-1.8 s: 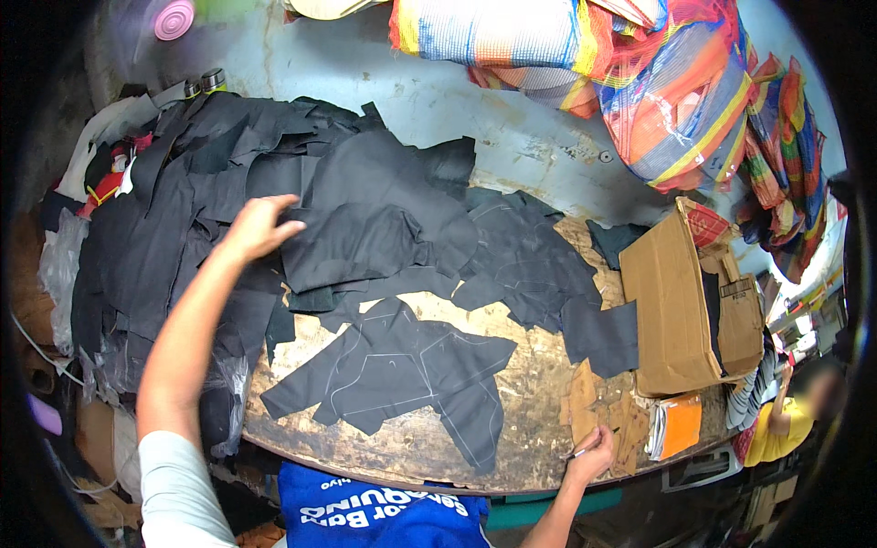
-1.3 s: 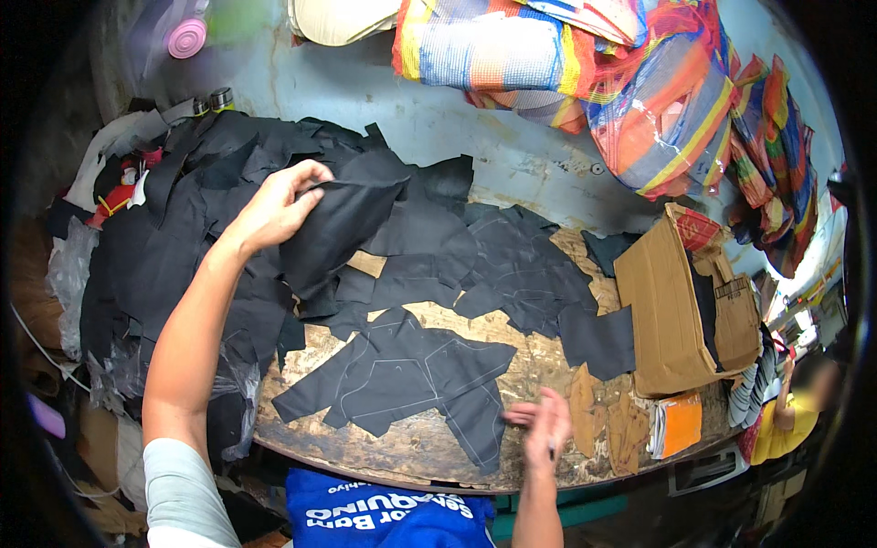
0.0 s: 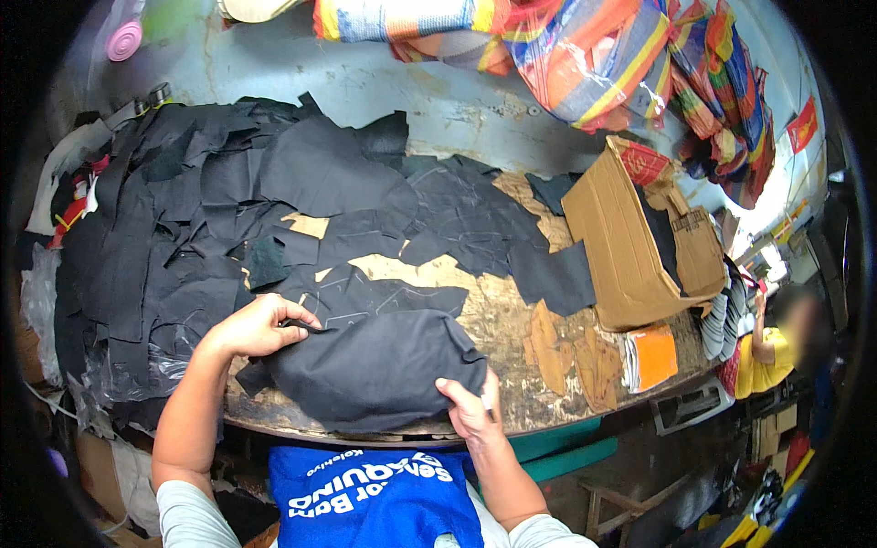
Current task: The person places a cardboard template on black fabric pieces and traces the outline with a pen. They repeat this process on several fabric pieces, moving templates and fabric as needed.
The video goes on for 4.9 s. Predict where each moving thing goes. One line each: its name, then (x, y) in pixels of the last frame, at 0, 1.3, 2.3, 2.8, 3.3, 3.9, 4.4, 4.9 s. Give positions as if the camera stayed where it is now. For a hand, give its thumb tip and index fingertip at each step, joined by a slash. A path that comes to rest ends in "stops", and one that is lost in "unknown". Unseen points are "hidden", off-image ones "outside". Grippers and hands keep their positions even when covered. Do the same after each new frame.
black fabric piece: (377, 367) (367, 340) stops
cardboard template: (547, 347) (545, 332) (342, 361) (340, 356) (341, 355) (334, 339) (332, 356) (340, 369)
pen: hidden (539, 377) (380, 368) (380, 392) (380, 381) (347, 355) (356, 335) (334, 315)
left hand: (303, 336)/(316, 324) (393, 444)/(402, 418) (353, 409)/(334, 360) (348, 407)/(325, 350) (344, 402)/(324, 347) (346, 404)/(326, 348) (348, 401)/(308, 325) (346, 405)/(329, 362)
right hand: (436, 382)/(448, 347) (538, 354)/(552, 340) (373, 374)/(364, 365) (358, 406)/(357, 378) (354, 402)/(351, 400) (333, 381)/(335, 378) (338, 353)/(340, 350) (318, 337)/(321, 333)

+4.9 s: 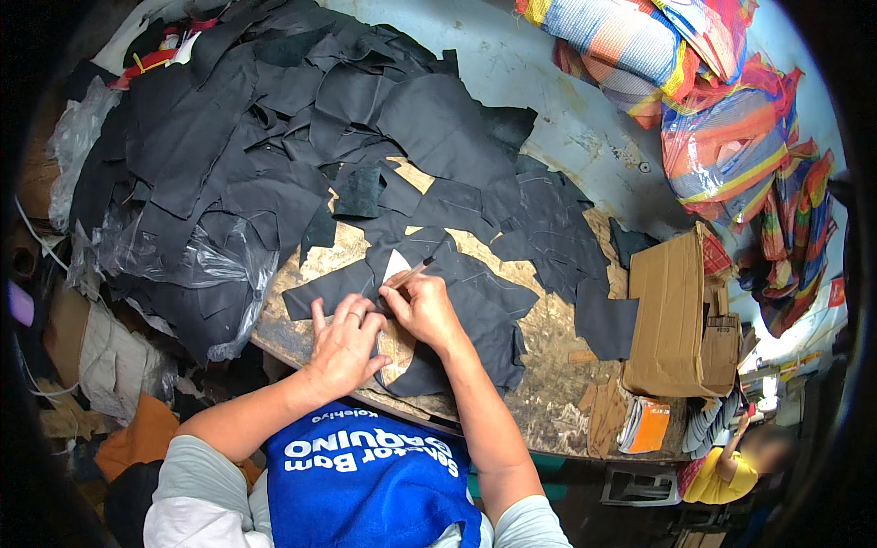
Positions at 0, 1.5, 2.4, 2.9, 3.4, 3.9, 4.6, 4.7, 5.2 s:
cardboard template: (396, 329) (404, 315) (402, 310) (403, 312) (383, 319) (501, 324) (384, 318) stops
pen: (411, 274) (456, 328) (411, 394) (465, 334) (437, 396) (524, 380) (389, 407) (391, 410) (460, 308)
left hand: (382, 365)/(384, 317) (383, 358)/(415, 323) (380, 360)/(413, 326) (381, 361)/(414, 326) (396, 364)/(396, 318) (404, 408)/(430, 396) (376, 354)/(377, 306) (369, 359)/(377, 307) (369, 359)/(383, 307)
right hand: (387, 289)/(390, 286) (439, 318)/(441, 324) (383, 381)/(385, 378) (443, 330)/(443, 333) (406, 385)/(433, 362) (510, 354)/(530, 345) (376, 395)/(378, 375) (380, 397)/(378, 378) (427, 298)/(426, 298)

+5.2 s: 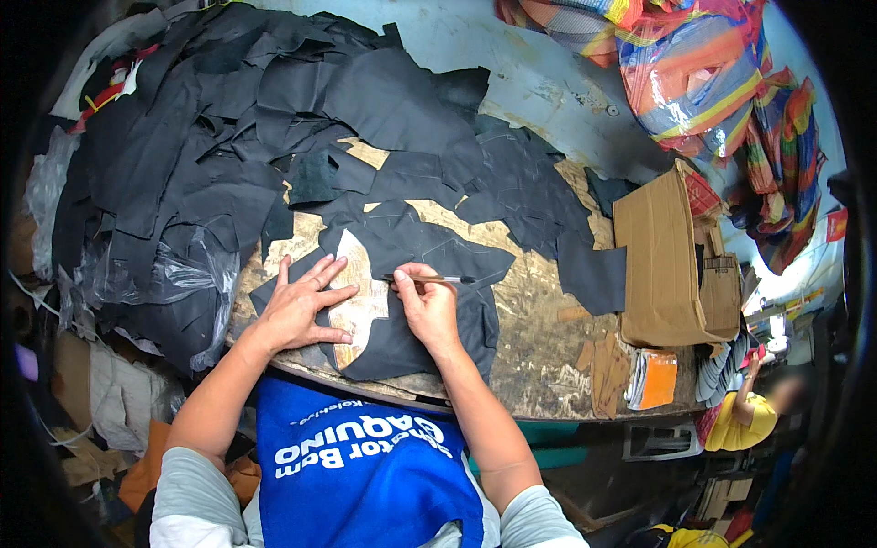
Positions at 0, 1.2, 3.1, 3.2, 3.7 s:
black fabric piece: (401, 308) (401, 308) (393, 289) (392, 292) (390, 273)
cardboard template: (358, 299) (356, 297) (586, 323) (589, 321) (368, 313)
pen: (432, 279) (335, 382) (597, 386) (597, 385) (430, 320)
left hand: (347, 346)/(354, 291) (347, 339)/(355, 289) (370, 221)/(401, 204) (375, 241)/(403, 220) (416, 396)/(428, 364)
right hand: (396, 275)/(395, 274) (343, 371)/(346, 363) (593, 349)/(604, 352) (593, 347)/(604, 351) (413, 313)/(424, 300)

